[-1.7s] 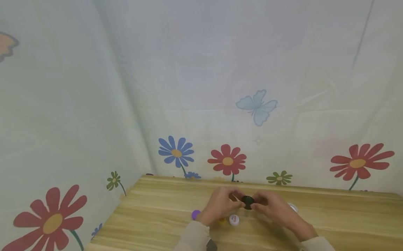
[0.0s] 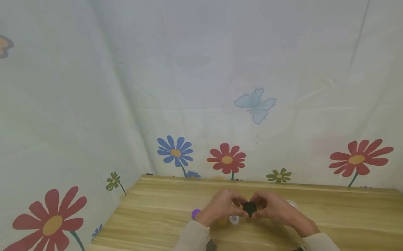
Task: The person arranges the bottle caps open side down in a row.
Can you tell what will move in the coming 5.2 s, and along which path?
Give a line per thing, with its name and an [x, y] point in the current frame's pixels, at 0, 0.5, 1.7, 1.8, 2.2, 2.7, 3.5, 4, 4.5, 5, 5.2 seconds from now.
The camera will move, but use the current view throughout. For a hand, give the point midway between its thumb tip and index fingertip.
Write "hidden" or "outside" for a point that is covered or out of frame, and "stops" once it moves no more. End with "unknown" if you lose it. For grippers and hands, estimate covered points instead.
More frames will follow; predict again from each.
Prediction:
black bottle cap: [250, 208] [250, 214] [252, 220] stops
left hand: [242, 207] [242, 213] [243, 209] [245, 205] [255, 199] [260, 201] [260, 203] [258, 199] [257, 196] stops
right hand: [245, 209] [247, 214] [247, 208] [249, 204] [257, 200] [260, 199] [260, 202] [259, 199] stops

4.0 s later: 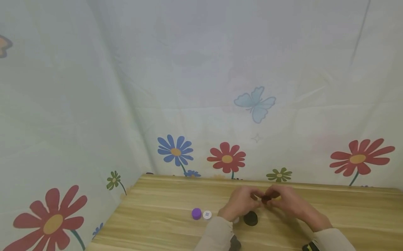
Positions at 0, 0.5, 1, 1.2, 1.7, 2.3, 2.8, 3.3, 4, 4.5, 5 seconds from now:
reddish-brown bottle cap: [266, 199] [267, 198] [267, 197] [266, 196] [266, 196] [266, 200] [267, 210] [267, 215] [268, 219] stops
left hand: [258, 198] [257, 196] [258, 195] [258, 194] [259, 194] [260, 198] [260, 208] [261, 215] [261, 218] [264, 202] [270, 199]
right hand: [259, 198] [260, 198] [260, 198] [260, 197] [260, 195] [260, 199] [261, 209] [262, 215] [263, 217] [269, 199] [274, 198]

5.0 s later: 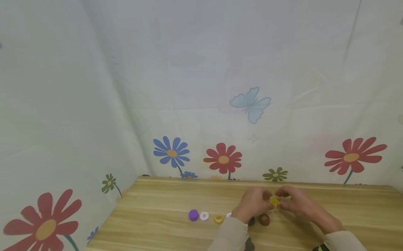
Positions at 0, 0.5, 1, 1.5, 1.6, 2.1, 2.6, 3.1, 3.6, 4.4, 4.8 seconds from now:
yellow bottle cap: [275, 201] [275, 202] [274, 200] [275, 198] [276, 199] [276, 200] [276, 203] [277, 208] [277, 215] [278, 218] [278, 218]
left hand: [267, 199] [267, 201] [265, 198] [267, 197] [268, 197] [269, 197] [269, 201] [270, 207] [270, 214] stops
right hand: [270, 198] [270, 201] [268, 199] [270, 198] [271, 198] [270, 197] [270, 202] [272, 208] [272, 215] stops

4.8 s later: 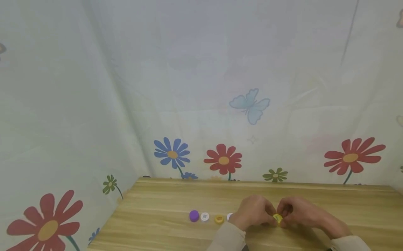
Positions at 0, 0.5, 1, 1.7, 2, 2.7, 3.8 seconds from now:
large plain white bottle cap: hidden [288, 205] [288, 205] [286, 200] [288, 199] [288, 200] [292, 215]
left hand: [271, 216] [281, 203] [281, 203] [279, 198] [280, 195] [282, 200] [285, 215]
right hand: [275, 216] [283, 198] [283, 203] [282, 197] [284, 197] [283, 200] [288, 214]

